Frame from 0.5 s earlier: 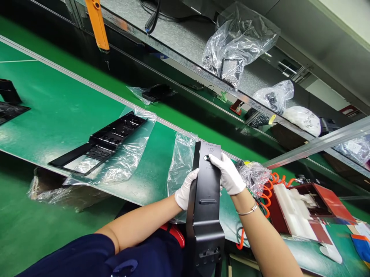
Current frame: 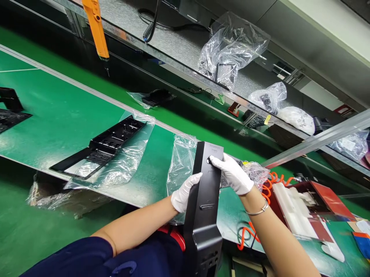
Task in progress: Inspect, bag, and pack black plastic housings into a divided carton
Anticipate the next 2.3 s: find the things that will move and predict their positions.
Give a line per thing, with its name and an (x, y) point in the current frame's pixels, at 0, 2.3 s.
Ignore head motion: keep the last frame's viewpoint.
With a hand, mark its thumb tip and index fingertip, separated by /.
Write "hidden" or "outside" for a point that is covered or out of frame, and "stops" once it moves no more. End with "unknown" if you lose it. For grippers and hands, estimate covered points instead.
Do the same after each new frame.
left hand: (201, 172)/(219, 183) outside

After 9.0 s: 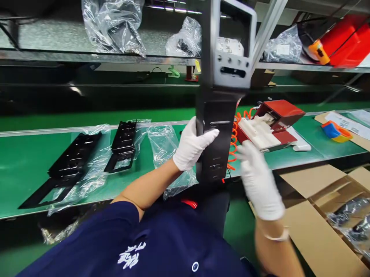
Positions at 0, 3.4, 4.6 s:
black plastic housing: (221, 100) (172, 146) hidden
left hand: (223, 131)/(214, 123) (163, 128)/(167, 130) (155, 166)/(157, 158)
right hand: (246, 156)/(249, 136) (185, 168)/(181, 161) unknown

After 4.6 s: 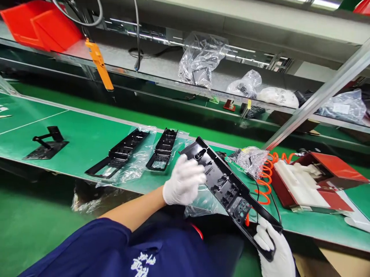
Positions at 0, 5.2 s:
left hand: (199, 182)/(205, 175) outside

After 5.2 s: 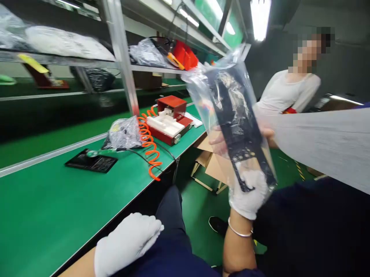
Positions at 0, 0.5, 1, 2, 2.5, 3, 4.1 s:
black plastic housing: hidden outside outside (90, 187) (114, 188) (52, 200) (40, 201)
clear plastic bag: hidden outside outside (59, 222) (45, 215) stops
left hand: (158, 226)/(151, 237) (51, 232)/(53, 237) outside outside unknown

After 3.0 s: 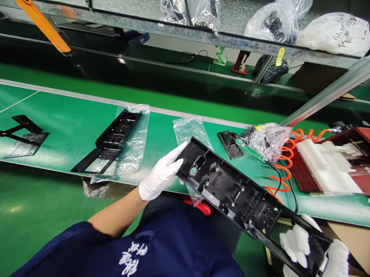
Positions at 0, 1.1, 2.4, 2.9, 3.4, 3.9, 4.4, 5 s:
black plastic housing: (246, 204) (244, 201) (200, 161) (187, 161) (186, 162) (212, 185) (201, 187) (197, 182)
small black slider piece: hidden hidden hidden hidden hidden (243, 143) (209, 135) (206, 136)
left hand: (184, 159)/(187, 143) (183, 155)/(185, 141) (173, 125)/(188, 123) (164, 128)/(183, 125) (160, 131)/(181, 124) (190, 138)/(214, 137) (191, 145)/(212, 143) (190, 142)/(207, 139)
right hand: (333, 240)/(301, 220) (336, 240)/(303, 219) (212, 228)/(203, 216) (274, 129)/(279, 126) (270, 136)/(272, 138) (246, 139)/(245, 142) (213, 133)/(211, 134) (217, 141)/(206, 135)

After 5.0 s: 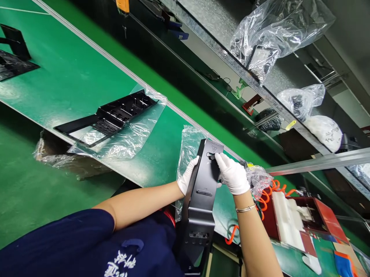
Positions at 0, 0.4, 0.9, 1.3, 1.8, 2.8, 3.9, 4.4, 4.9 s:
left hand: (200, 156)/(217, 162) (200, 156)/(216, 161) (201, 157)/(215, 160) (200, 160)/(215, 168) (201, 160)/(215, 168) (197, 160)/(214, 168) (195, 157)/(213, 165) (199, 160)/(216, 171) (199, 161)/(223, 173)
right hand: (222, 165)/(214, 155) (217, 158)/(216, 153) (212, 160)/(209, 157) (212, 162)/(214, 162) (211, 163)/(215, 162) (212, 160)/(211, 157) (219, 156)/(219, 152) (210, 154)/(209, 155) (230, 159)/(217, 155)

